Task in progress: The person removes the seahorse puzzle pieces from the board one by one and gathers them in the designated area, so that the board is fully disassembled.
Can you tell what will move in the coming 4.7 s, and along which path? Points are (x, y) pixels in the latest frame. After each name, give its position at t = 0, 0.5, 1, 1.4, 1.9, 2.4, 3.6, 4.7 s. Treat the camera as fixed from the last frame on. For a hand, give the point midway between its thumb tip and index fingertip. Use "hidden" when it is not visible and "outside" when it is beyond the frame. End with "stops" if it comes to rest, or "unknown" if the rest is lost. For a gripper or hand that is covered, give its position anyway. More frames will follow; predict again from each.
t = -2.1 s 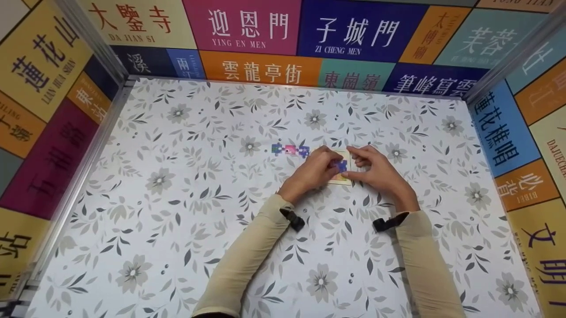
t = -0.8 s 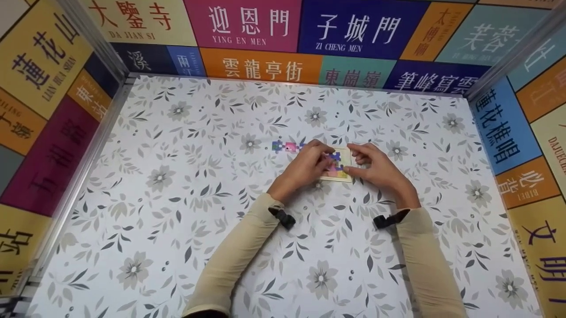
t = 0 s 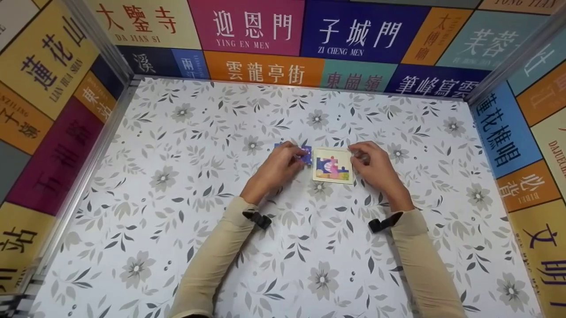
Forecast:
left hand: (310, 154) (309, 158) (309, 159) (309, 159) (309, 159) (324, 163) (343, 161) (338, 157)

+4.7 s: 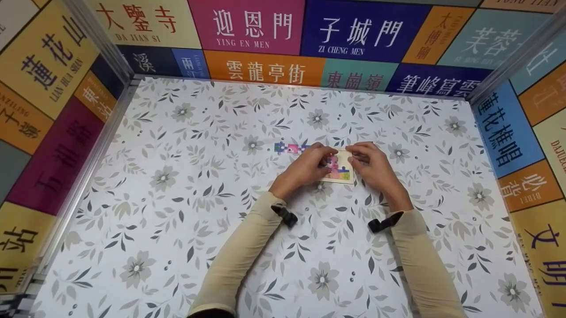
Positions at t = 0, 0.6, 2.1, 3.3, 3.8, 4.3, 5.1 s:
pink seahorse body puzzle piece: (333, 163) (332, 162) (311, 159) (293, 162) (294, 162) hidden hidden
left hand: (338, 157) (338, 156) (316, 153) (296, 158) (297, 158) (309, 158) (329, 160)

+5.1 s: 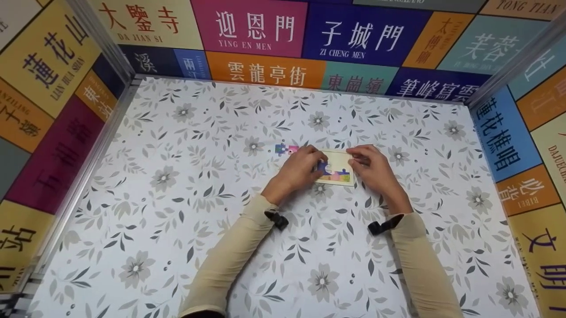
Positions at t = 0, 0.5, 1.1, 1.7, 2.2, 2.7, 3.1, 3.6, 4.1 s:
blue and white puzzle piece: (323, 165) (323, 166) (324, 165) (324, 165) (324, 165) (324, 165) (325, 164) (312, 156) (294, 156)
left hand: (329, 163) (331, 162) (331, 162) (330, 162) (331, 162) (331, 162) (329, 158) (321, 153) (305, 153)

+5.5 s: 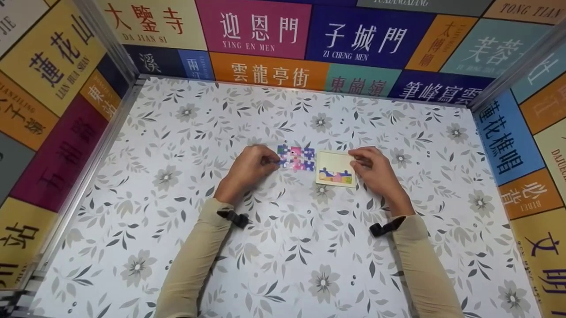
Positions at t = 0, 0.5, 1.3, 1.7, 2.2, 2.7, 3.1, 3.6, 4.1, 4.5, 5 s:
left hand: (283, 160) (284, 160) (302, 160) (325, 170) (350, 175) stops

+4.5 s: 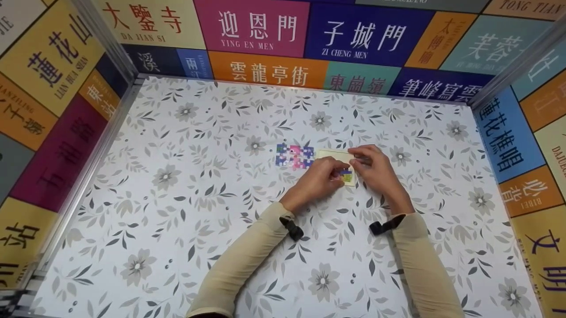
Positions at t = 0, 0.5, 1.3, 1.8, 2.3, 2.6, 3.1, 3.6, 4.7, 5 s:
yellow-green and blue corner puzzle piece: (347, 176) (347, 176) (346, 175) (346, 177) (342, 174) (327, 170) (309, 173) stops
left hand: (349, 170) (349, 170) (349, 170) (349, 172) (345, 169) (331, 165) (313, 167) (311, 174) stops

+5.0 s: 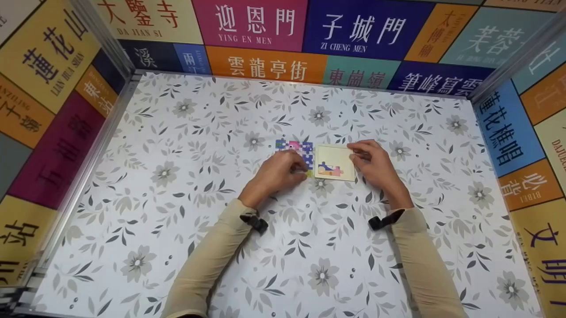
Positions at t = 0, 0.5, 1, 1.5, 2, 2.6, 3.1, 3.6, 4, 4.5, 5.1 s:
pink seahorse tail puzzle piece: (335, 171) (335, 171) (335, 171) (336, 172) (336, 171) (337, 171) (337, 172) (330, 167) (317, 162) (301, 164) (294, 169)
left hand: (311, 169) (327, 170) (344, 165) (343, 168) (342, 165) (344, 168) (344, 168) (337, 162) (324, 158) (306, 159) (300, 165)

